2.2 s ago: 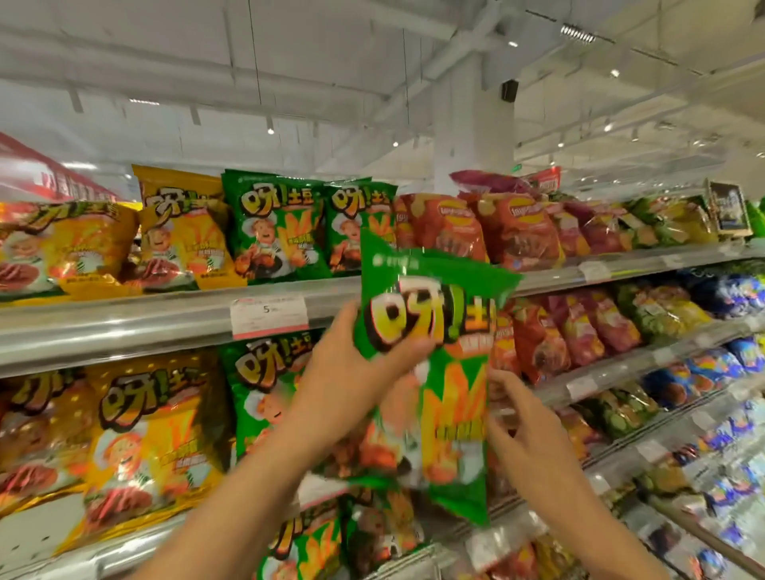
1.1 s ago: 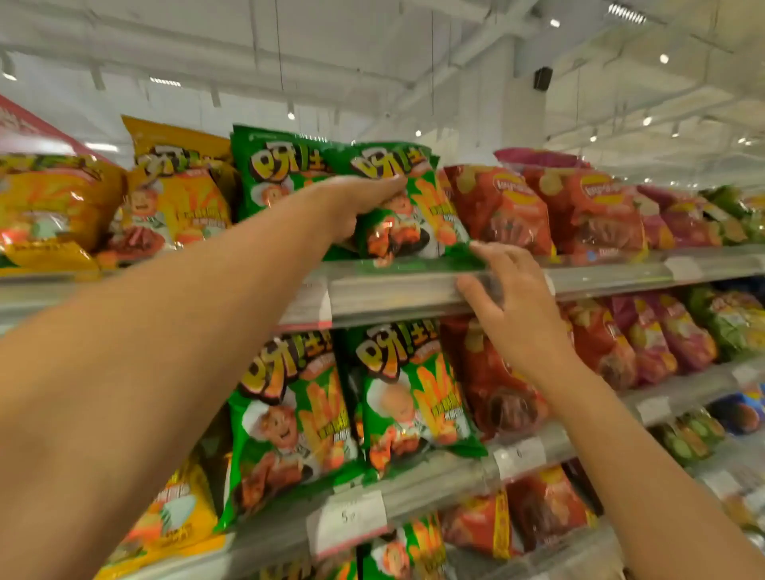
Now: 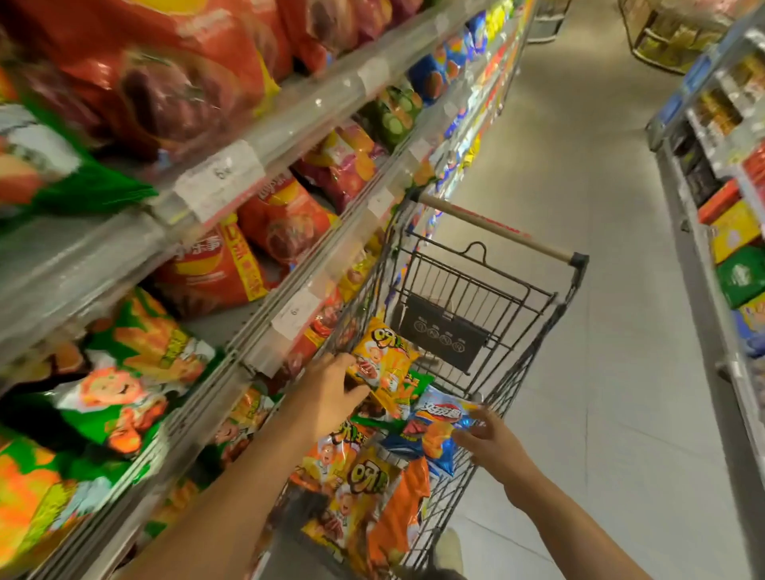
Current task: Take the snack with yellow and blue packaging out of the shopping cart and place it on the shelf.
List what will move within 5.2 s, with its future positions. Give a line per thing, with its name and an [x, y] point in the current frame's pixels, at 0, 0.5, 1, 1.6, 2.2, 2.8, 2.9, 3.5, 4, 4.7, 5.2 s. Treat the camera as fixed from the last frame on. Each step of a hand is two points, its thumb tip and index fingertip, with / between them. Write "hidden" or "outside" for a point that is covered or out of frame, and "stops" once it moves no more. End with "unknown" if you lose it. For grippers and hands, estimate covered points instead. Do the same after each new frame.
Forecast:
yellow potato snack bag: [385, 365] [385, 365] [387, 363] [396, 351] [363, 414] hidden hidden hidden hidden hidden hidden
blue chip bag: [438, 426] [438, 426] [436, 419] [444, 378] [495, 389] [485, 333] [496, 316] [323, 339] hidden hidden hidden
left hand: [368, 383]/[355, 358] [387, 349]/[371, 337] [389, 356]/[359, 346] [397, 358]/[374, 339] [357, 428]/[312, 370] [220, 527]/[30, 417] [192, 550]/outside unknown
right hand: [452, 434]/[462, 419] [427, 401]/[442, 408] [421, 426]/[432, 437] [437, 369]/[444, 368] [506, 389]/[512, 359] [503, 305]/[516, 238] [514, 277]/[517, 203] [344, 327]/[312, 270] unknown

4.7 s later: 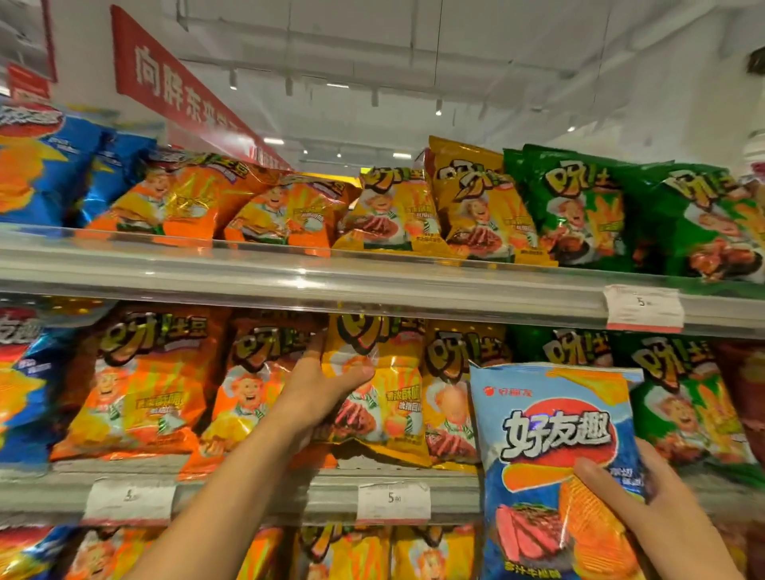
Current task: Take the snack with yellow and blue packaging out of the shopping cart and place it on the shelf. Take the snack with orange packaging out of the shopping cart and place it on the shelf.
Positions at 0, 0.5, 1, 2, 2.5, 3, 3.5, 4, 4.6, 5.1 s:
yellow potato snack bag: [378, 385] [391, 393] [382, 391] stops
blue chip bag: [559, 472] [528, 464] [390, 476] [1, 110] outside outside stops
left hand: [372, 371]/[357, 349] [386, 396]/[361, 347] [283, 466]/[273, 417] outside outside outside [186, 295]/[173, 234] outside outside outside
right hand: [573, 468]/[584, 428] [545, 451]/[547, 412] [404, 471]/[408, 416] [33, 82]/[61, 77] [4, 154]/[35, 145] outside/[30, 162] [167, 178]/[203, 130] outside outside outside

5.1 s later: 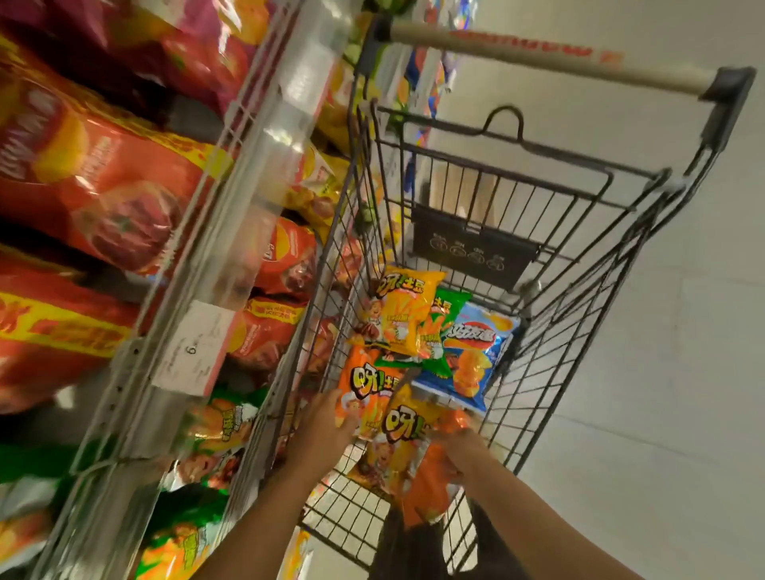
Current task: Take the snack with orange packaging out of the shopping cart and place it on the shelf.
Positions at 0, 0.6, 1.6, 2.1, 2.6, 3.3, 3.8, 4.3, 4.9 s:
orange potato snack bag: [368, 390] [372, 386] [359, 422] [341, 488] outside hidden hidden hidden hidden
orange potato snack bag: [433, 469] [430, 447] [402, 443] [427, 489] outside hidden hidden hidden hidden
left hand: [356, 407]/[343, 389] [379, 397]/[355, 376] [367, 408]/[340, 388] [339, 473]/[295, 447] outside unknown
right hand: [434, 441]/[439, 440] [401, 449]/[433, 446] [401, 425]/[420, 421] [452, 465]/[431, 443] outside unknown

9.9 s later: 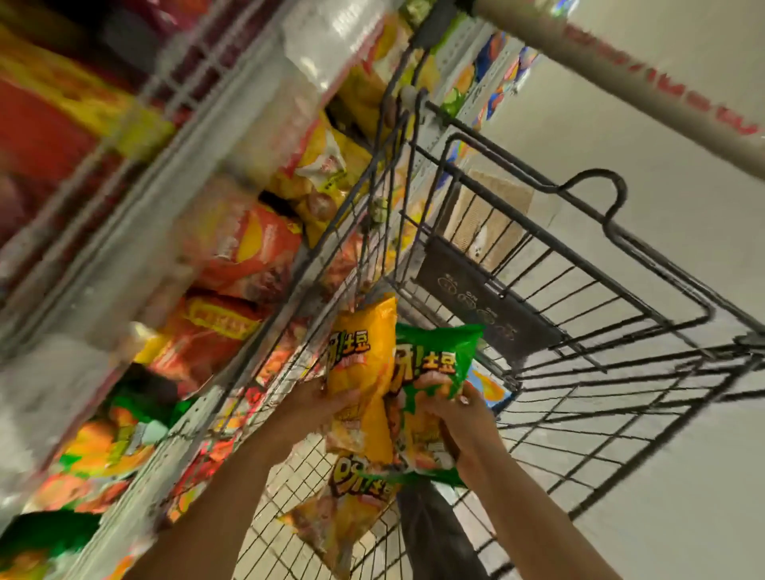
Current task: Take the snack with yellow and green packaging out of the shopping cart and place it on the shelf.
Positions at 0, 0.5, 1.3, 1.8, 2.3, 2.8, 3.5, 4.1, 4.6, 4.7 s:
yellow potato snack bag: [361, 377] outside hidden hidden hidden hidden hidden hidden hidden hidden
green potato snack bag: [427, 401] outside hidden hidden hidden hidden hidden hidden hidden hidden
left hand: [362, 395]/[356, 389] outside unknown
right hand: [420, 409]/[429, 388] outside unknown

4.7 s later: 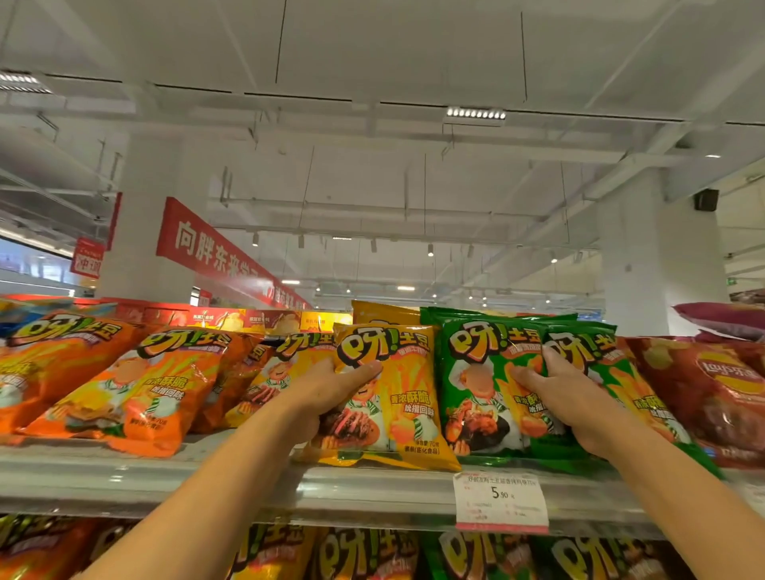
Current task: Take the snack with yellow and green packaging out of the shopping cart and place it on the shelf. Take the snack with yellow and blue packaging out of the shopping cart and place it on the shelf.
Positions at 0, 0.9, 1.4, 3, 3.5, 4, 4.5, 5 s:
yellow potato snack bag: [388, 397] [361, 396] [383, 412] stops
left hand: [388, 361]/[367, 365] [413, 423]/[388, 349] outside unknown
right hand: [508, 365]/[519, 355] [475, 410]/[506, 377] outside unknown

